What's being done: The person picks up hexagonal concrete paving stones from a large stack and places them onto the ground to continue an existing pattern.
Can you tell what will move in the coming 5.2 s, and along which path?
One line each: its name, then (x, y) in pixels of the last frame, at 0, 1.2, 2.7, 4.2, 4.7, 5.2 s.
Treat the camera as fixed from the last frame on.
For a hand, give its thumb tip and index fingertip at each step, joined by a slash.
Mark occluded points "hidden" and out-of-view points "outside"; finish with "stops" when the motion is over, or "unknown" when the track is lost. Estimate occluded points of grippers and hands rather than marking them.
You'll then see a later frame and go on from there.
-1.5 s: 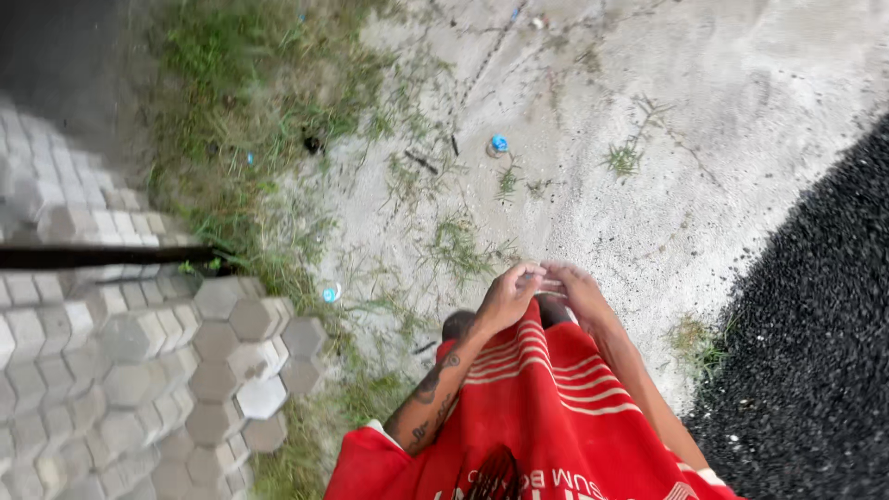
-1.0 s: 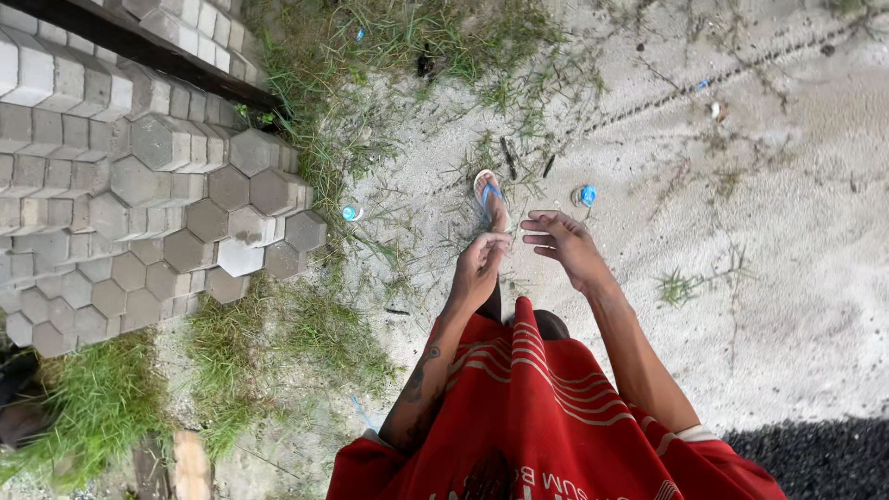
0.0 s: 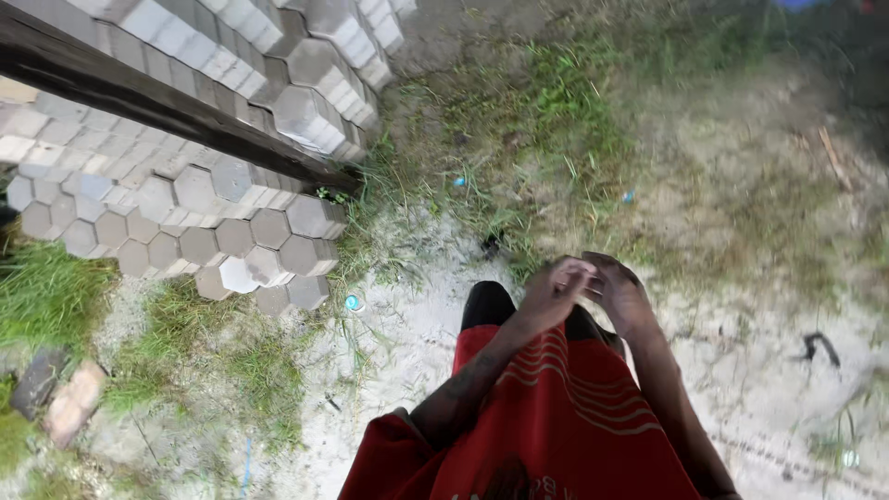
left hand: (586, 270)/(593, 265) outside outside outside outside outside
right hand: (592, 257)/(580, 254) outside outside outside outside outside

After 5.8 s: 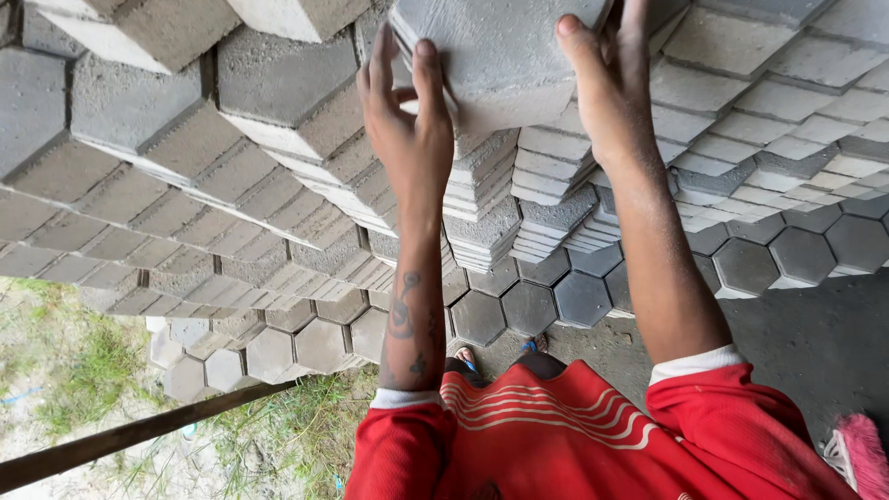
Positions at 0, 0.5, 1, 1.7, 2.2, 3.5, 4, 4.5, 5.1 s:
light gray hexagonal paving stone: (503, 49) (506, 45) (504, 87) (517, 124) (443, 333) outside outside outside outside
left hand: (425, 55)/(385, 24) (418, 27)/(398, 3) (425, 50)/(425, 47) (429, 107)/(427, 83) (383, 364)/(377, 339) outside outside outside outside
right hand: (564, 24)/outside (630, 51)/(628, 47) (578, 61)/(573, 56) (579, 116)/(549, 97) (524, 311)/(497, 306) outside outside outside outside

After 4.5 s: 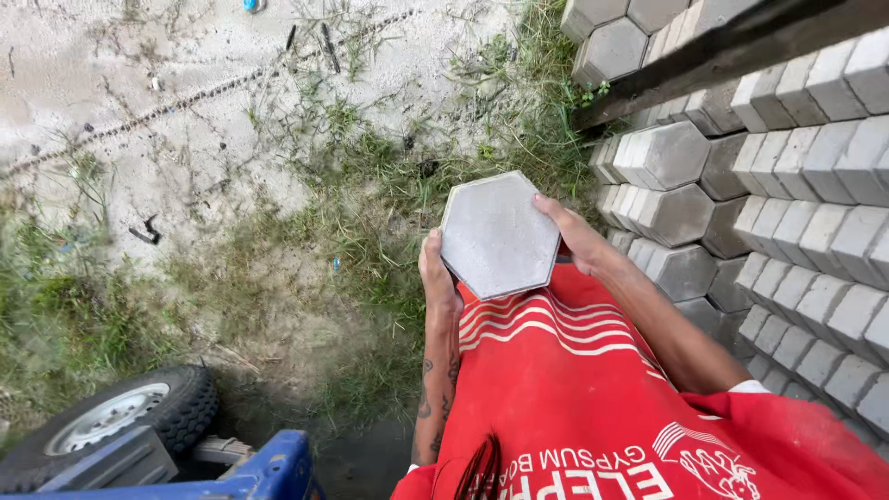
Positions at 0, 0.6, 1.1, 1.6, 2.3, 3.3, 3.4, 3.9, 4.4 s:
light gray hexagonal paving stone: (500, 235) (391, 34) outside outside outside outside outside outside outside
left hand: (434, 234)/(444, 244) (337, 43)/(348, 58) outside outside outside outside outside outside outside
right hand: (533, 193)/(524, 212) outside/(428, 29) outside outside outside outside outside outside outside

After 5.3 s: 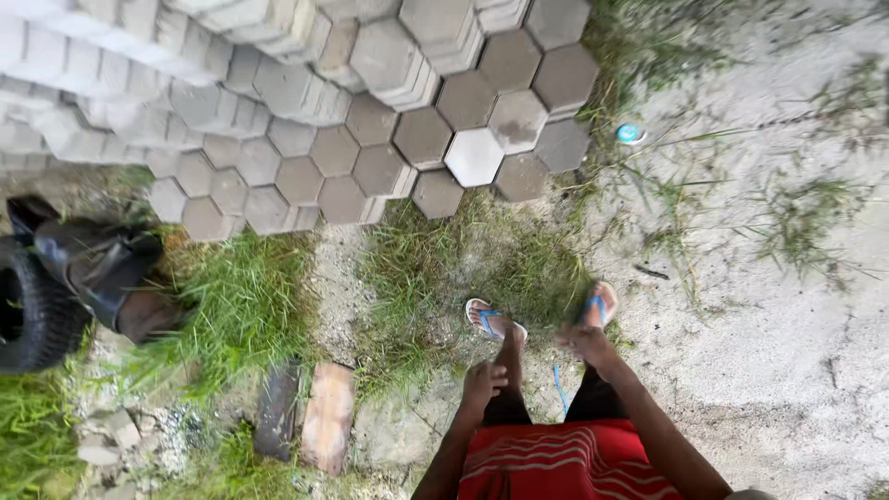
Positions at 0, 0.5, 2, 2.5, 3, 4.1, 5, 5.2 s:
left hand: (493, 352)/(503, 371) (721, 341)/(709, 341) outside outside outside unknown
right hand: (572, 316)/(562, 325) (777, 383)/(754, 376) outside outside outside outside unknown

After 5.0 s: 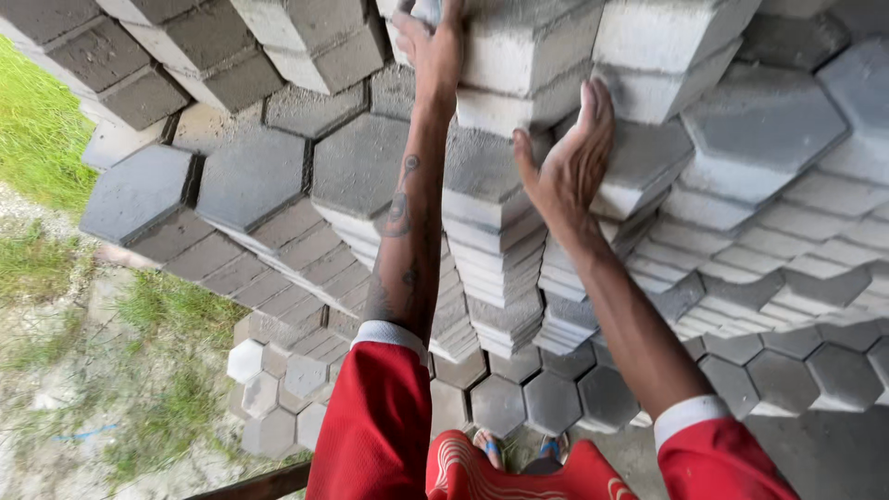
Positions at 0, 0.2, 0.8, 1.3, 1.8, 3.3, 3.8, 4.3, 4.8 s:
dark gray-brown hexagonal paving stone: (525, 25) (522, 11) (506, 60) (503, 147) (467, 482) outside outside outside outside
left hand: outside/(399, 6) outside (398, 47)/(395, 72) (418, 163)/(404, 151) (411, 491)/(412, 467) outside outside outside outside
right hand: (520, 127)/(586, 86) (510, 128)/(591, 78) (600, 47)/(587, 75) (571, 154)/(565, 151) (518, 453)/(520, 436) outside outside outside outside

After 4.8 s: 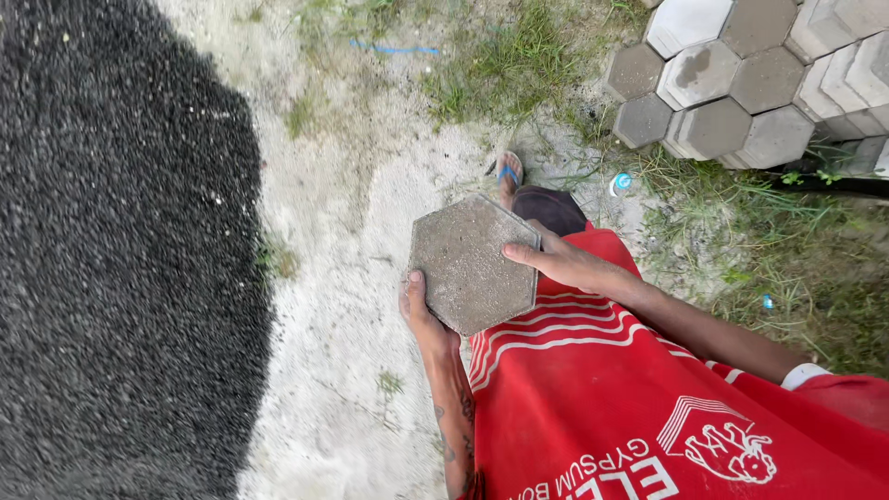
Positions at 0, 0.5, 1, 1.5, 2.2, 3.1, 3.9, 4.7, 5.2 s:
dark gray-brown hexagonal paving stone: (474, 264) outside outside outside outside outside outside stops
left hand: (416, 277)/(416, 269) outside outside outside outside outside (521, 15)/(521, 24) (688, 354)/(692, 391) (814, 442)/(814, 447)
right hand: (493, 242)/(520, 218) outside outside outside outside outside/(647, 0) (550, 36)/(539, 40) (685, 347)/(693, 318) outside/(888, 498)

